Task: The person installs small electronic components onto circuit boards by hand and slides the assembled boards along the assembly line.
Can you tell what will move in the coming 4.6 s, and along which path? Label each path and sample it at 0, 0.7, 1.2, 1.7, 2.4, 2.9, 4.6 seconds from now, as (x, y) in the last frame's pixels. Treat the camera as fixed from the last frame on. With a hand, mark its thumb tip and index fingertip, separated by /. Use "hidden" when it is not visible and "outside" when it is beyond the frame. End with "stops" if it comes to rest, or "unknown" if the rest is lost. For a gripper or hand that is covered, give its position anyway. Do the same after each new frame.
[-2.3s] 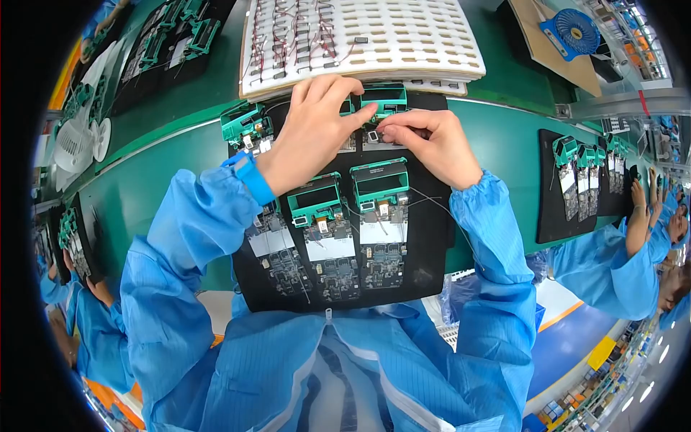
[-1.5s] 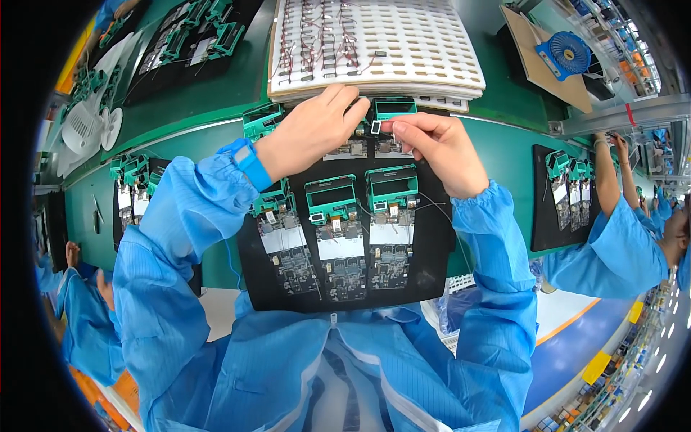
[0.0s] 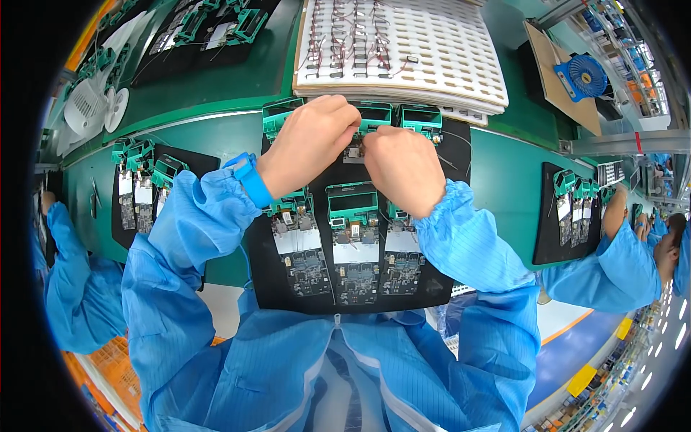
small wired speaker component: (357, 135) (354, 127) (330, 136) hidden hidden hidden hidden
small wired speaker component: (412, 59) (412, 59) (408, 57) (274, 146) (274, 141) (275, 142) (264, 141)
left hand: (351, 128)/(351, 122) (333, 145)/(348, 128) (314, 130)/(333, 110) (250, 152)/(253, 145) (248, 157)/(257, 144) (240, 156)/(263, 134) (238, 156)/(241, 147)
right hand: (374, 152)/(378, 156) (388, 94)/(397, 100) (397, 64)/(405, 66) (271, 162)/(272, 161) (277, 156)/(279, 156) (279, 155)/(283, 152) (323, 147)/(332, 148)

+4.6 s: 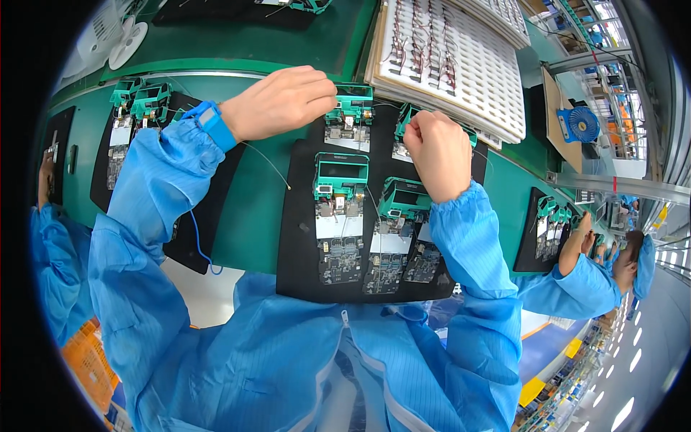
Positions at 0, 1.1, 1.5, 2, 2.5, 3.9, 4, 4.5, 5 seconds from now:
left hand: (312, 111)/(323, 102) (320, 98)/(320, 94) (318, 92)/(315, 87) (317, 193)/(324, 189) (314, 203)/(330, 192) (291, 195)/(311, 186) (292, 193)/(310, 185) (331, 155)/(334, 149) (384, 240)/(395, 233)
right hand: (408, 128)/(417, 131) (422, 129)/(422, 133) (437, 130)/(440, 135) (486, 209)/(490, 201) (453, 207)/(458, 207) (396, 209)/(403, 211) (398, 207)/(405, 210) (435, 209)/(438, 210) (427, 209)/(435, 211)

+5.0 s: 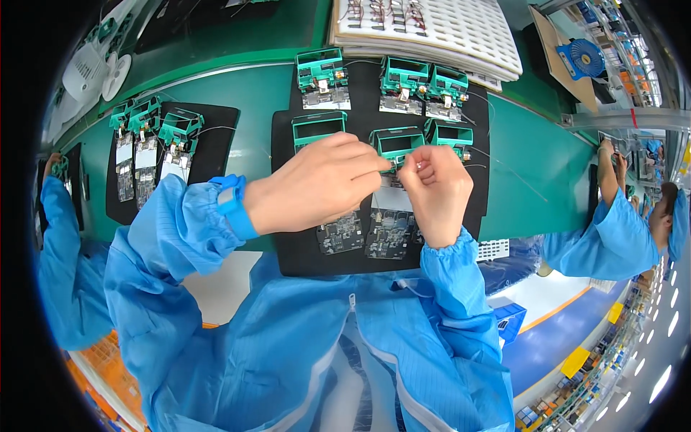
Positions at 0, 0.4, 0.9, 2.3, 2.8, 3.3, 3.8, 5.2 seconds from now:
black mat with circuit boards: (382, 176) (382, 176) (382, 176) (382, 176) (382, 176) (460, 183) (550, 185) (561, 221)
circuit board with green housing: (323, 80) (323, 80) (323, 80) (323, 80) (323, 80) (323, 80) (323, 80) (582, 180)
left hand: (355, 196)/(363, 186) (372, 180)/(379, 172) (388, 160)/(393, 151) (517, 294)/(521, 292) (299, 256)/(284, 219) (402, 209)/(394, 172) (535, 194)/(529, 168) (570, 207)/(571, 179)
right hand: (405, 162)/(413, 162) (445, 162)/(451, 162) (422, 198)/(427, 196) (521, 260)/(528, 256) (515, 204)/(522, 192) (544, 194)/(542, 196) (584, 193)/(583, 195) (512, 293)/(506, 300)

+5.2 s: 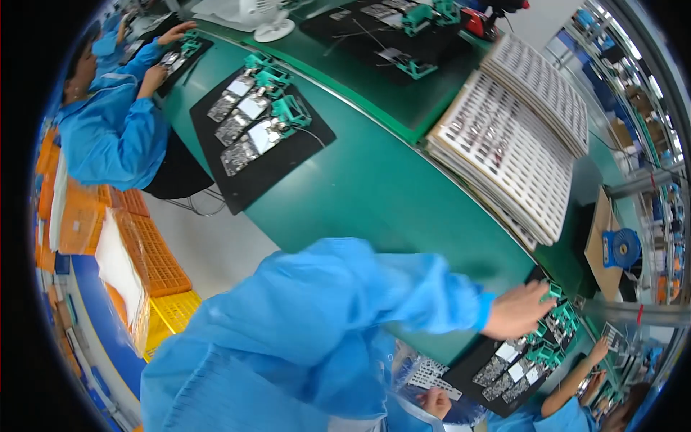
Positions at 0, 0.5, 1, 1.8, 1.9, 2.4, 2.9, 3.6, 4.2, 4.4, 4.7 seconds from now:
black mat with circuit boards: (257, 135) (252, 133) (287, 144) (399, 205) (401, 205) (405, 211) stops
circuit board with green housing: (546, 296) (530, 283) hidden hidden hidden hidden hidden hidden hidden hidden hidden
left hand: (529, 326)/(541, 303) (202, 83)/(201, 75) (226, 98)/(231, 93) (332, 140)/(338, 129) (330, 142)/(337, 132) (428, 116)/(443, 96) (428, 114)/(442, 99) (430, 124)/(441, 109) stops
right hand: (439, 388)/(430, 392) (357, 287)/(363, 273) (482, 164)/(484, 163) (502, 111)/(506, 116) (497, 109)/(504, 116) (499, 79)/(514, 88) (496, 87)/(507, 86) (500, 87)/(502, 87) (507, 91)/(510, 91) (511, 93)/(513, 98) (524, 90)/(521, 89)

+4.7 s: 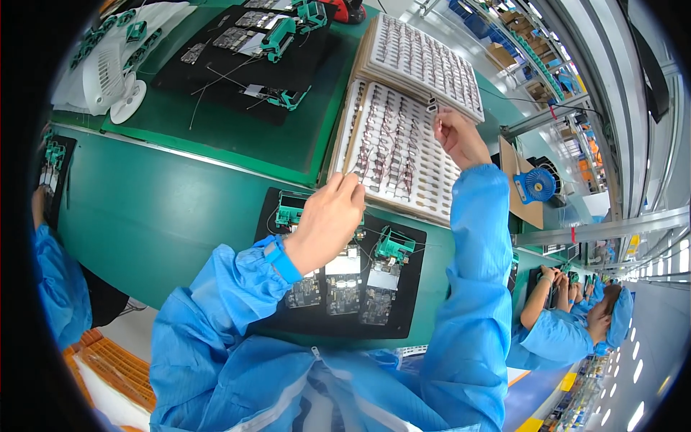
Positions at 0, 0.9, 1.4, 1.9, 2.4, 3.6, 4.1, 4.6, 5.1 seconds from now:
small wired speaker component: (432, 106) hidden hidden (399, 262) (366, 260) (351, 227) (348, 220) stops
small wired speaker component: hidden hidden hidden (421, 279) hidden hidden (355, 242) (320, 248) (301, 211)
left hand: (355, 210)/(358, 190) (419, 242)/(423, 237) (418, 246)/(428, 239) (399, 252)/(429, 238) (378, 265)/(383, 258) (354, 228)/(363, 220) (337, 230)/(361, 217) (312, 249)/(317, 238) (291, 209)/(299, 200)
right hand: (438, 117)/(433, 115) (419, 266)/(418, 261) (423, 264)/(421, 261) (434, 276)/(425, 264) (394, 276)/(386, 271) (368, 237)/(369, 231) (364, 245)/(359, 243) (326, 249)/(325, 247) (303, 225)/(308, 223)

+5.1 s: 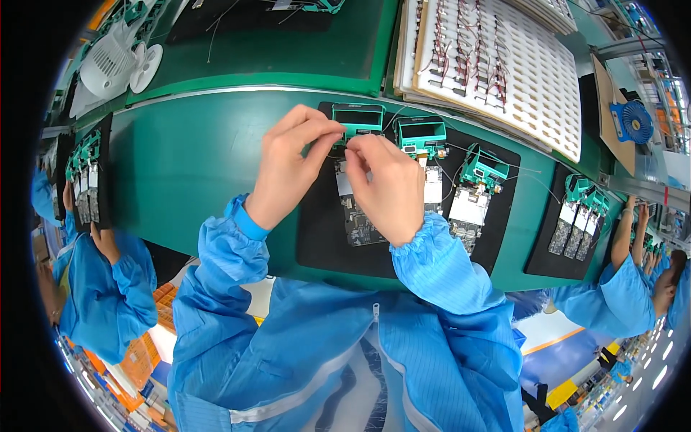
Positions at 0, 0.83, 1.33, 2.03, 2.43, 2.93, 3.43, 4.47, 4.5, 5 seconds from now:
black mat with circuit boards: (410, 194) (410, 194) (410, 194) (410, 194) (410, 194) (410, 194) (410, 194) (515, 225) (522, 228) (525, 328)
small wired speaker component: (345, 138) (355, 131) (359, 134) (342, 141) (336, 144) (334, 149) hidden hidden hidden hidden
left hand: (333, 137)/(342, 123) (332, 141)/(356, 124) (335, 144)/(355, 127) (314, 157)/(340, 138) (309, 157)/(328, 143) (312, 153)/(322, 145) (343, 180)/(344, 176) (449, 215)/(447, 167) (452, 220)/(450, 173) (460, 305)/(476, 277)
right hand: (351, 156)/(357, 153) (480, 185)/(485, 169) (485, 200)/(490, 174) (473, 172)/(480, 181) (406, 171)/(414, 179) (401, 164)/(406, 168) (382, 206)/(384, 200) (535, 305)/(533, 306) (537, 304)/(534, 305) (533, 331)/(533, 321)

